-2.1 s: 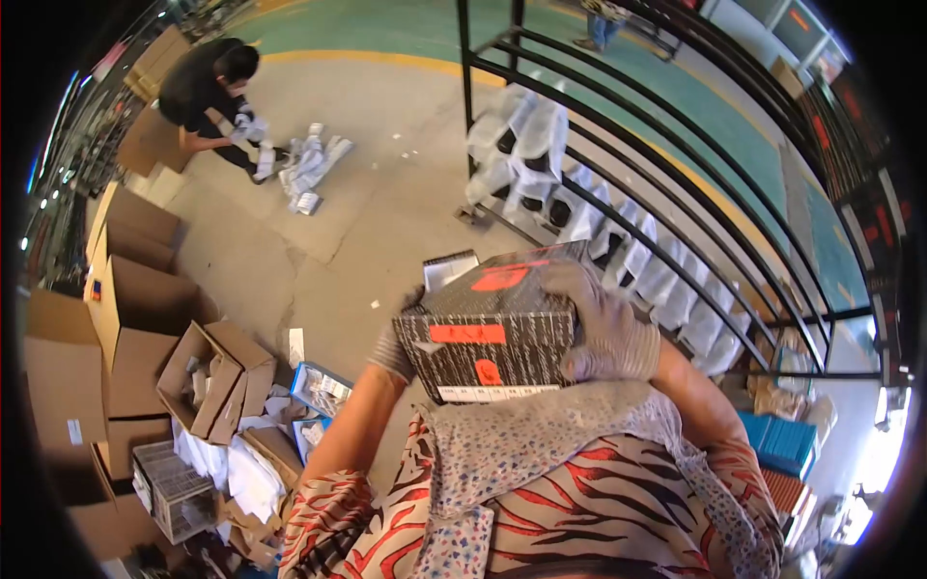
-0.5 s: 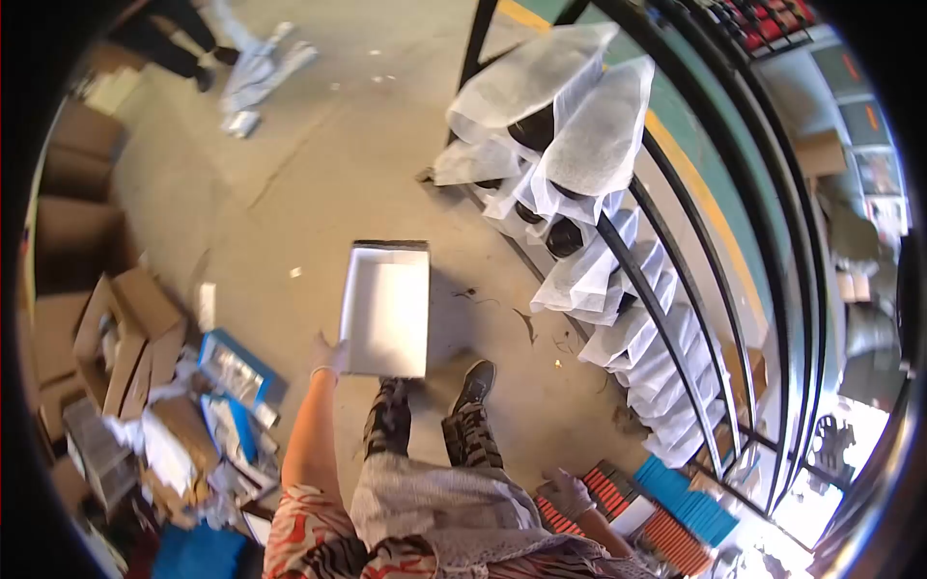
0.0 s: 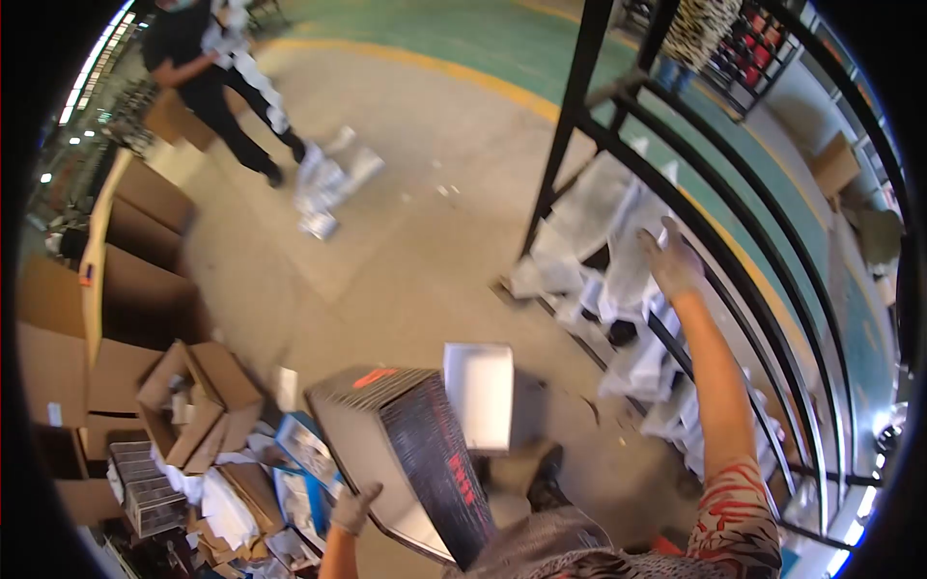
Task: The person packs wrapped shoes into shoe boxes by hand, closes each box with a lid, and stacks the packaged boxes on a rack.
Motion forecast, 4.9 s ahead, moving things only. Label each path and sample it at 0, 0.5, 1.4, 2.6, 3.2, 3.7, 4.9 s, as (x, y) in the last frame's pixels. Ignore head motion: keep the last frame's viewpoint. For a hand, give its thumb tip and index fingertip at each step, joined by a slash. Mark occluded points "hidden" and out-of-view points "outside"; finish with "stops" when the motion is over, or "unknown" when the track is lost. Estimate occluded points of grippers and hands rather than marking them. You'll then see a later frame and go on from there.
black shoe box: (406, 460) (451, 476) outside outside hidden outside hidden
pair of wrapped shoes: (616, 217) (725, 348) hidden outside hidden hidden hidden
left hand: (382, 488)/(377, 476) (430, 543)/(418, 521) outside outside/(772, 576) unknown
right hand: (639, 244)/(663, 229) (725, 382)/(736, 373) unknown

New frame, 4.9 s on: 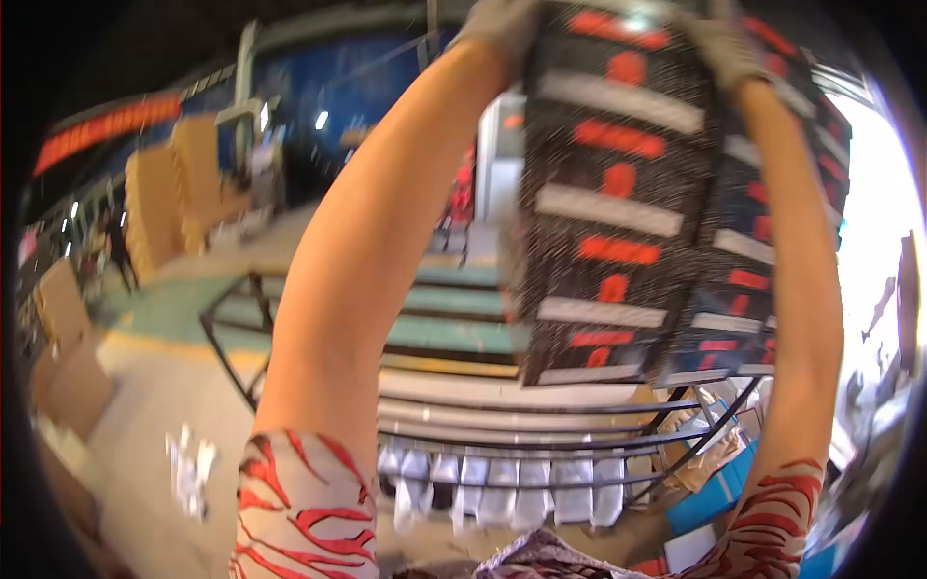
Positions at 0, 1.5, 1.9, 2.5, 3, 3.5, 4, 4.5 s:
black shoe box: hidden outside outside outside (470, 574) (513, 574) outside outside
pair of wrapped shoes: (591, 489) (597, 492) (600, 518) (489, 578) outside (551, 564) (558, 571) outside
black shoe box lid: hidden hidden hidden hidden outside (737, 573) (731, 573) (693, 499)
left hand: outside outside outside (453, 553)/(462, 544) (478, 535)/(486, 518) (535, 532)/(523, 524) (515, 545)/(516, 532) (487, 536)/(499, 514)
right hand: (682, 12)/outside (589, 495)/(601, 480) (610, 525)/(616, 521) outside/(547, 569) (585, 555)/(603, 524) outside outside (730, 518)/(726, 503)

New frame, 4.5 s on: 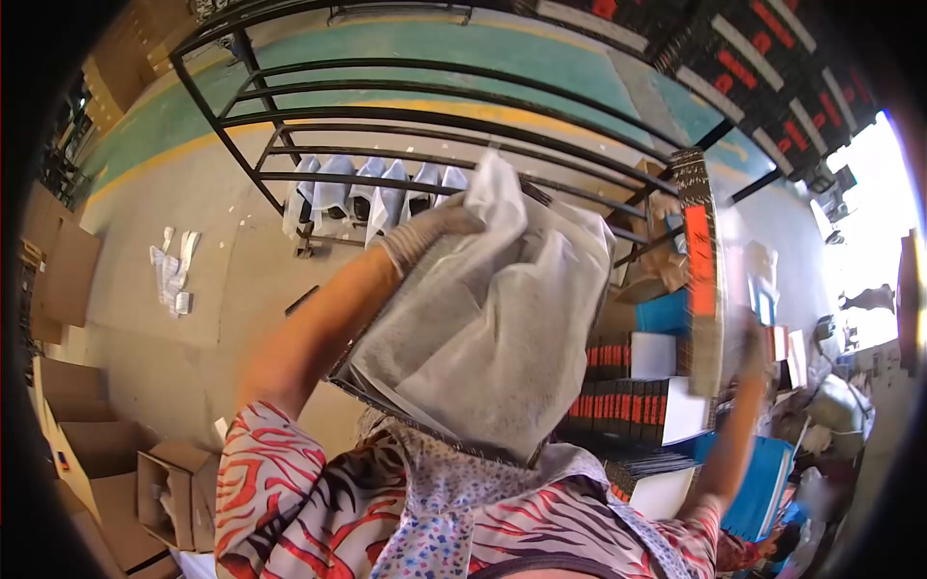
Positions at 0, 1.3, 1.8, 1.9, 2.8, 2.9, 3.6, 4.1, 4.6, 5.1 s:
black shoe box: (478, 326) outside hidden hidden hidden hidden hidden hidden hidden hidden
black shoe box: (319, 322) (319, 322) (319, 322) (319, 322) (302, 345) (308, 334) (399, 298) (445, 277) (499, 268) (513, 300)
pair of wrapped shoes: (491, 216) (491, 216) (491, 216) (491, 216) (487, 203) (480, 206) (542, 280) (395, 228) (501, 265) (503, 288)
left hand: (483, 219)/(497, 201) (129, 105)/(160, 65) (307, 26)/(299, 10) (289, 188)/(282, 182) (280, 352)/(278, 356) (292, 343)/(293, 351) (366, 305)/(364, 294) (373, 224)/(399, 226) (485, 204)/(491, 195) (503, 233)/(496, 231)
right hand: (738, 325)/(736, 303) (202, 148)/outside (459, 90)/(471, 71) (456, 236)/(459, 226) (509, 237)/(520, 236) (493, 215)/(503, 212) (552, 336)/(563, 332) (524, 252)/(514, 194) (690, 294)/(678, 283) (688, 415)/(690, 410)

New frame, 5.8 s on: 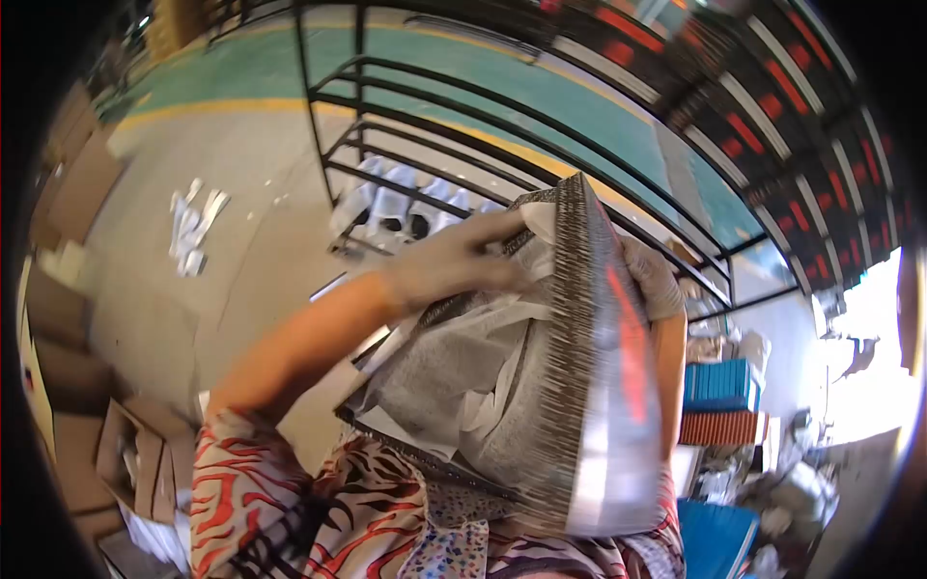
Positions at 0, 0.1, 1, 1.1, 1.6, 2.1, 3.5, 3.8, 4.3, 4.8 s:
black shoe box: (471, 369) (407, 357) outside outside hidden hidden hidden hidden hidden hidden
black shoe box lid: (601, 355) (492, 346) hidden hidden hidden hidden hidden hidden hidden hidden
black shoe box: (352, 312) (352, 312) (352, 312) (352, 312) (352, 312) (359, 311) (549, 328) (563, 340) (557, 329) (537, 361)
pair of wrapped shoes: (494, 249) (494, 249) (494, 249) (494, 249) (494, 249) (494, 249) (697, 321) (599, 348) (594, 341) (564, 352)
left hand: (524, 285)/(532, 229) (320, 373)/(369, 286) outside outside (350, 271)/(353, 274) (341, 326)/(337, 330) (511, 310)/(513, 305) (520, 291)/(531, 289) (608, 281)/(600, 288) (569, 298)/(560, 296)
right hand: (625, 252)/(607, 243) (561, 252)/(558, 245) (560, 10)/outside outside (479, 321)/(483, 315) (475, 375)/(476, 375) (696, 372)/(700, 360) (666, 337)/(676, 306) (708, 390)/(701, 381) (660, 472)/(661, 469)

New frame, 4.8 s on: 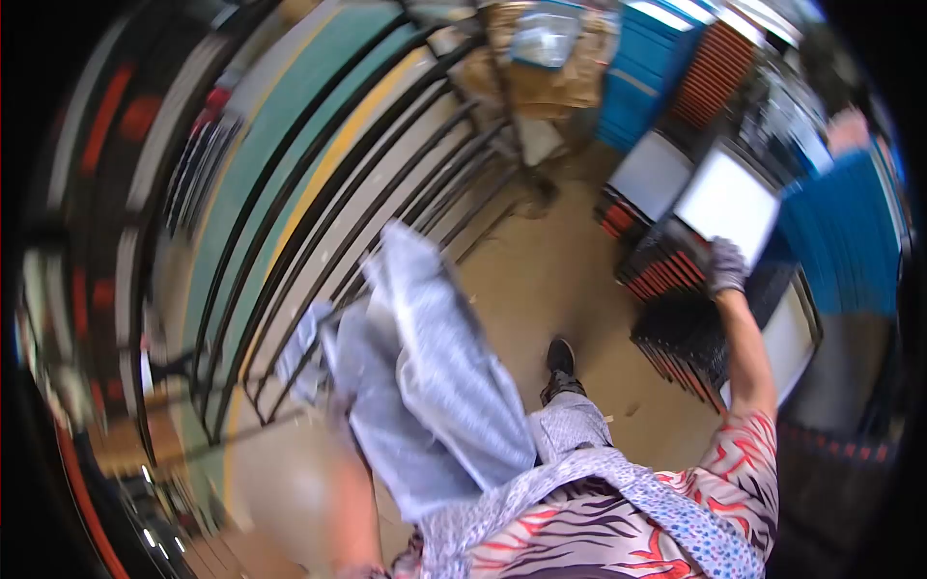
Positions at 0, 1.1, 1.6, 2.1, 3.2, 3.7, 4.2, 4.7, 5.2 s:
black shoe box: (427, 405) (388, 522) (301, 565) hidden hidden hidden hidden hidden hidden
black shoe box lid: (727, 206) (349, 518) (277, 567) hidden hidden hidden hidden hidden hidden
black shoe box: (382, 423) (382, 423) (382, 423) (382, 423) (373, 418) (350, 471) (308, 479) (369, 424) (302, 503)
pair of wrapped shoes: (325, 352) (325, 352) (325, 352) (325, 352) (325, 352) (325, 352) (338, 337) (404, 356) (288, 519)
left hand: (342, 387)/(348, 378) (350, 565)/(325, 539) (309, 565)/(305, 549) unknown
right hand: (719, 252)/(716, 245) (361, 451)/(377, 434) outside unknown

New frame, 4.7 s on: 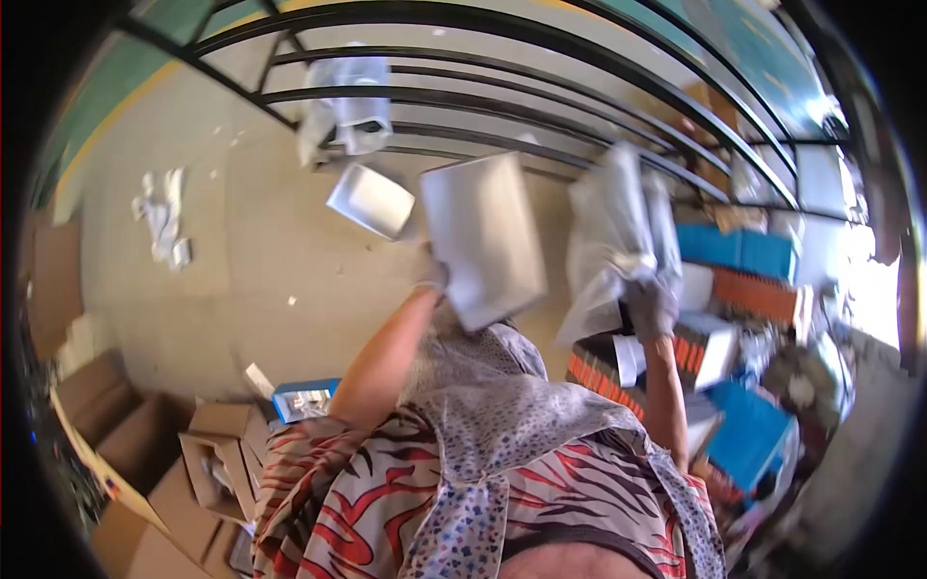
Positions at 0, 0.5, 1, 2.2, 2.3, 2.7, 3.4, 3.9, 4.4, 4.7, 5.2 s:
black shoe box: (482, 239) (634, 314) (671, 294) (522, 478) (485, 428) (392, 438) hidden hidden hidden hidden hidden
pair of wrapped shoes: (620, 239) (711, 434) (735, 351) outside hidden hidden hidden hidden hidden hidden hidden
black shoe box lid: (720, 364) (720, 364) (720, 364) (638, 384) (544, 363) (369, 456) hidden hidden hidden hidden hidden
black shoe box: (371, 200) (371, 200) (371, 200) (371, 200) (371, 200) (371, 200) (371, 200) (371, 200) (373, 209) (331, 268) (271, 237)
pair of wrapped shoes: (348, 104) (348, 104) (348, 104) (348, 104) (348, 104) (348, 104) (348, 104) (348, 104) (348, 104) (349, 117) (499, 178)
left hand: (443, 260)/(434, 243) (558, 309)/(577, 289) (717, 298)/(702, 284) (532, 563)/(575, 472) (415, 539)/(418, 473) (295, 404)/(322, 391) unknown
right hand: (631, 285)/(639, 281) (772, 413)/(792, 391) (785, 350)/(787, 335) (742, 331)/(720, 297) (628, 306)/(618, 280) (451, 484)/(435, 452) unknown

